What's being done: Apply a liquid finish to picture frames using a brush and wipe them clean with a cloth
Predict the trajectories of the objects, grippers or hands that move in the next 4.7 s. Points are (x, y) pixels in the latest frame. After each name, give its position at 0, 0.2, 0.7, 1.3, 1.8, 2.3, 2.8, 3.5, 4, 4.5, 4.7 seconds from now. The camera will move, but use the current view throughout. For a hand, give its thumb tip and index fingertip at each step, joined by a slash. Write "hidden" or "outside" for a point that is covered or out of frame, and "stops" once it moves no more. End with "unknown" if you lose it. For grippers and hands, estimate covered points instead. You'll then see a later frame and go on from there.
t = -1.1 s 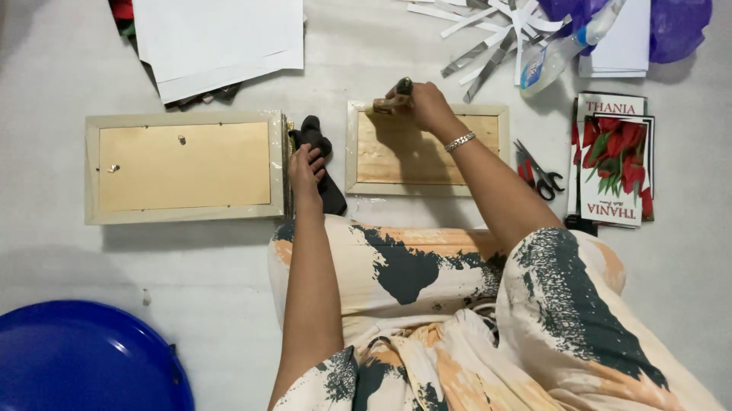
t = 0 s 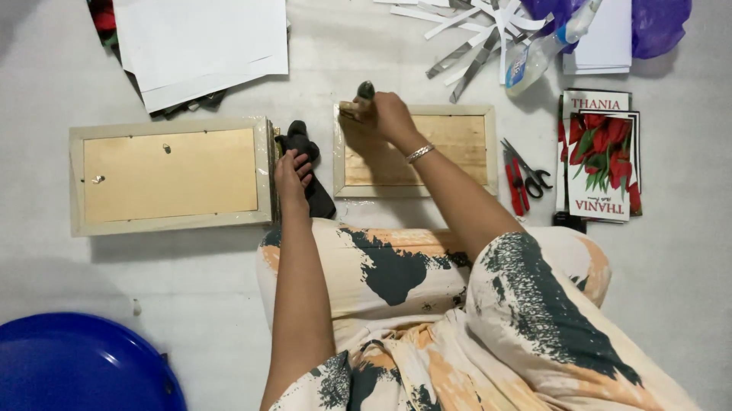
wide paintbrush with green-tipped handle: (357, 106) (432, 102) (476, 157) (448, 133) (407, 147) (383, 157) (367, 152) (370, 86) (419, 87) (549, 144) (544, 144)
left hand: (288, 150)/(294, 150) (289, 149)/(295, 150) (290, 149)/(296, 150) (290, 146)/(297, 146) (292, 145)/(298, 146) (292, 143)/(299, 143) (293, 141)/(301, 141) (297, 141)/(305, 142) (294, 146)/(300, 145) (299, 151)/(299, 152) (303, 154)/(301, 154)
right hand: (360, 116)/(365, 108) (432, 110)/(440, 103) (478, 166)/(483, 154) (449, 139)/(455, 131) (408, 153)/(412, 148) (384, 169)/(392, 163) (371, 160)/(376, 156) (369, 93)/(382, 88) (411, 94)/(417, 82) (548, 133)/(554, 134) (544, 123)/(546, 120)

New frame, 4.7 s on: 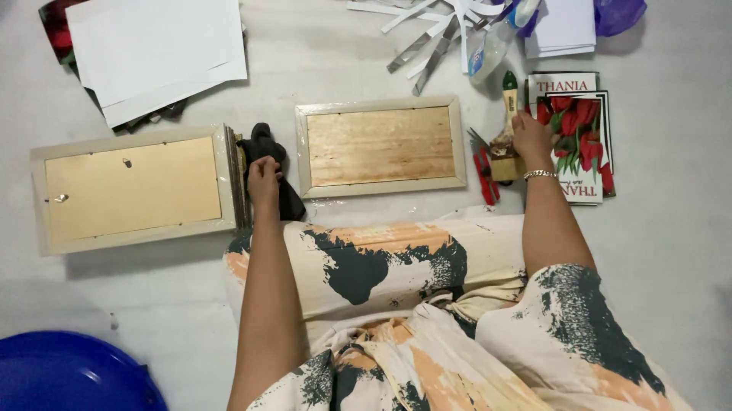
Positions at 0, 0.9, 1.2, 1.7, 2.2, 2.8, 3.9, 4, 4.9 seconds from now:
red utility knife: (486, 178) (486, 178) (474, 179) (429, 165) (421, 165) (427, 176) (404, 174) (381, 177) (327, 185)
left hand: (270, 158)/(270, 158) (276, 159)/(273, 157) (282, 158)/(278, 156) (283, 159)/(279, 157) (288, 162)/(281, 159) (288, 162)/(282, 159) (290, 162)/(284, 159) (291, 162)/(284, 159) (295, 159)/(290, 158)
right hand: (512, 113)/(516, 109) (476, 157)/(486, 162) (474, 174)/(490, 170) (443, 140)/(446, 142) (436, 147)/(435, 151) (445, 173)/(445, 164) (429, 170)/(430, 163) (405, 175)/(405, 166) (368, 174)/(370, 169)

